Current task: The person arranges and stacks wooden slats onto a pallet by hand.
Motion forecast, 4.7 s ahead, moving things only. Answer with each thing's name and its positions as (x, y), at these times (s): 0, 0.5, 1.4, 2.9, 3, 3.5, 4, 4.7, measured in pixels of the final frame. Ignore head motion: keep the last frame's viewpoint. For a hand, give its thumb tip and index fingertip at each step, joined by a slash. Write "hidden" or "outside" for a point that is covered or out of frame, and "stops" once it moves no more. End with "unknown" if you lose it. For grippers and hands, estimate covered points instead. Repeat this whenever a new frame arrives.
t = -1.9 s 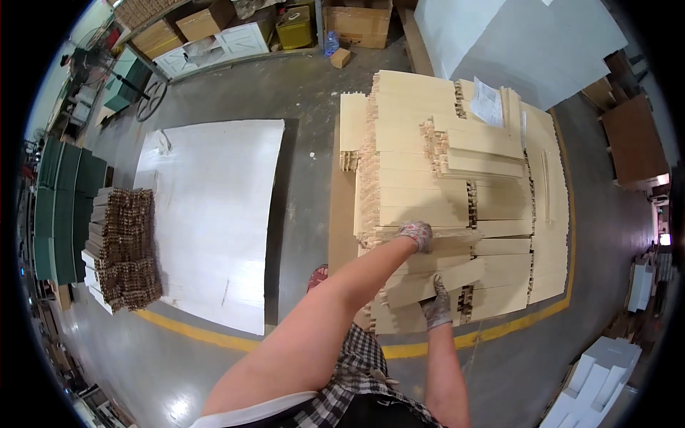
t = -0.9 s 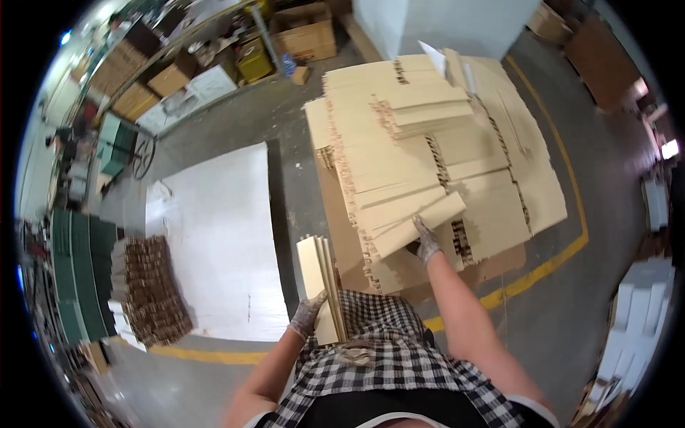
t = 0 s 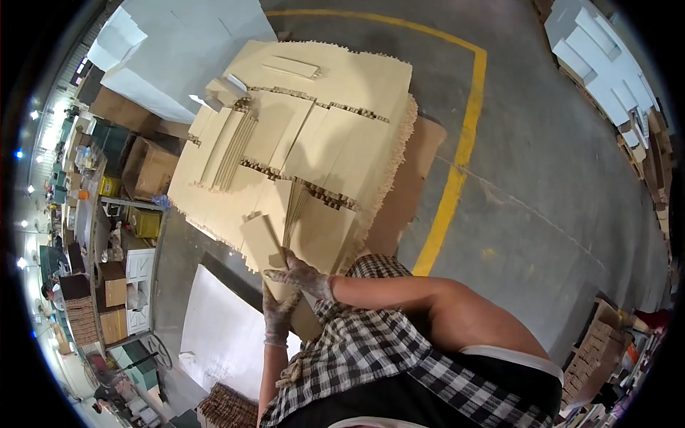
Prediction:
bundle of pale doweled slats 1: (280, 287) (275, 286) (261, 288) (264, 248) stops
bundle of pale doweled slats 2: (277, 267) (280, 282) (259, 287) (263, 247) stops
bundle of pale doweled slats 3: hidden hidden hidden hidden hidden (297, 219) (273, 241) (277, 263)
left hand: (295, 292)/(273, 272) (282, 293)/(278, 282) (272, 287)/(275, 286) (263, 280)/(259, 280) (250, 279)/(244, 275) (303, 256)/(279, 233) (278, 262)/(271, 251) (276, 263)/(273, 264)
right hand: (268, 272)/(273, 253) (275, 283)/(277, 262) (305, 209)/(299, 197) (288, 219)/(293, 211) (291, 218)/(293, 208) (302, 236)/(310, 230) (287, 264)/(282, 245) (288, 218)/(283, 200)

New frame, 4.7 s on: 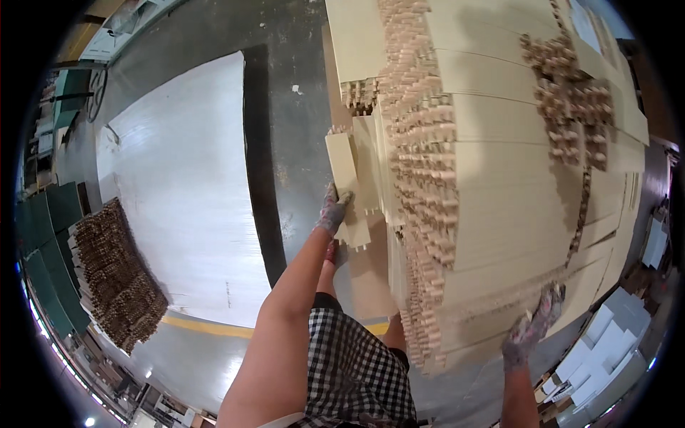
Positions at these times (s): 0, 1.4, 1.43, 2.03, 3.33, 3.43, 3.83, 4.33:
bundle of pale doweled slats 4: hidden (500, 309) (500, 309) (505, 322) (372, 171) (372, 171) (367, 174) (367, 174)
bundle of pale doweled slats 5: hidden hidden hidden hidden (563, 274) (564, 275) (547, 267) (332, 231)
left hand: (350, 192)/(338, 179) (470, 327)/(486, 278) (472, 325)/(487, 277) (478, 326)/(480, 291) (372, 191)/(357, 176) (374, 187)/(359, 174) (352, 197)/(335, 185) (342, 235)/(323, 207)
right hand: (527, 316)/(549, 290) (519, 327)/(526, 315) (513, 329)/(515, 318) (496, 324)/(490, 310) (560, 299)/(562, 284) (561, 301)/(563, 288) (550, 296)/(557, 276) (508, 296)/(529, 264)

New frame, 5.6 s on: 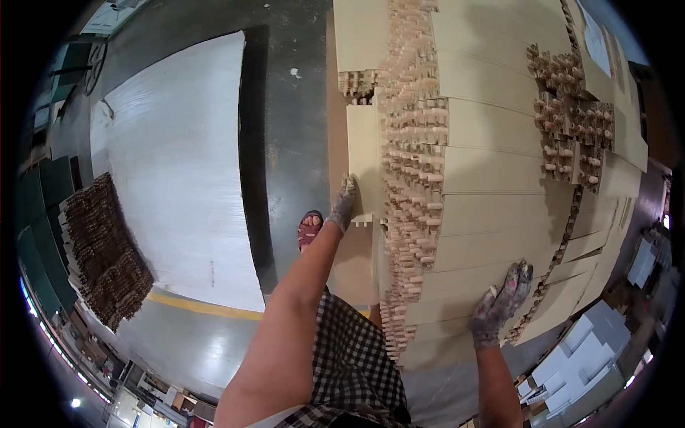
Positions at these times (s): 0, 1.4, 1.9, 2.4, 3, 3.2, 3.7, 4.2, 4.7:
left hand: (355, 189)/(351, 178) (312, 200)/(329, 205) (325, 180)/(331, 176) (341, 135)/(344, 144) (350, 146)/(359, 138) (349, 139)/(366, 142) (357, 125)/(356, 103) (359, 116)/(351, 100) (352, 103)/(356, 102)
right hand: (493, 290)/(515, 265) (492, 281)/(513, 262) (363, 348)/(374, 327) (373, 222)/(368, 214) (350, 213)/(361, 207) (358, 215)/(368, 209) (351, 216)/(361, 213) (367, 213)/(366, 207) (363, 217)/(366, 215)

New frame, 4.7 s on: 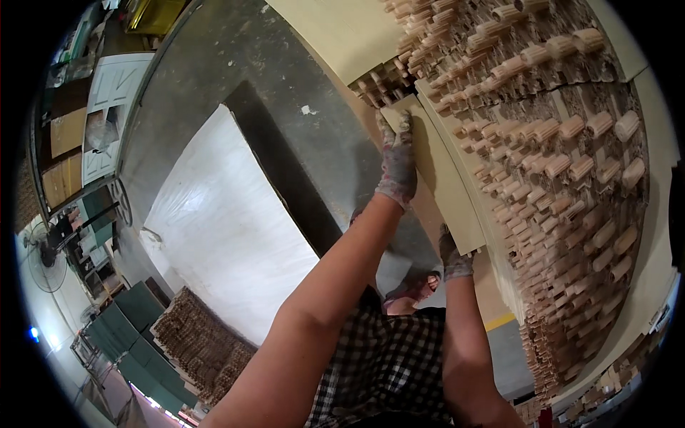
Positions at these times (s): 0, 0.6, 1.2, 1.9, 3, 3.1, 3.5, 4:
left hand: (390, 115)/(393, 108) (423, 162)/(423, 149) (298, 184)/(314, 179) outside (233, 76)/(244, 48) unknown
right hand: (466, 225)/(468, 223) (475, 225)/(473, 226) (450, 286)/(435, 280) (476, 253)/(461, 241) (661, 282)/(644, 246) unknown

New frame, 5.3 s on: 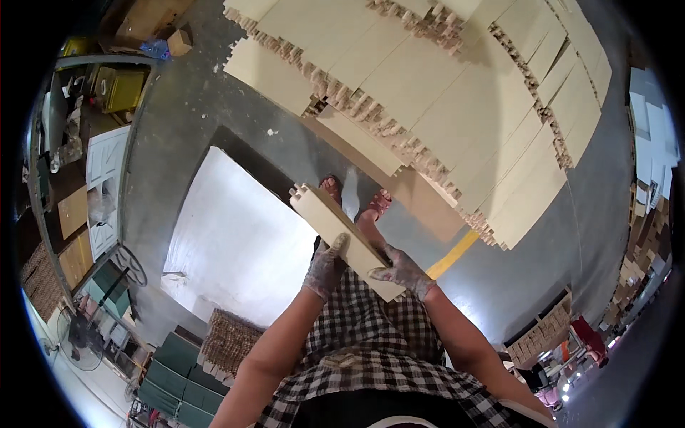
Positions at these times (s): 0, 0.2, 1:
bundle of pale doweled slats 6: (348, 242) (364, 241) (417, 264)
left hand: (340, 235)/(345, 228) (358, 231)/(363, 228) (409, 250)/(410, 251)
right hand: (371, 276)/(376, 242) (390, 275)/(394, 248) (434, 294)/(426, 278)

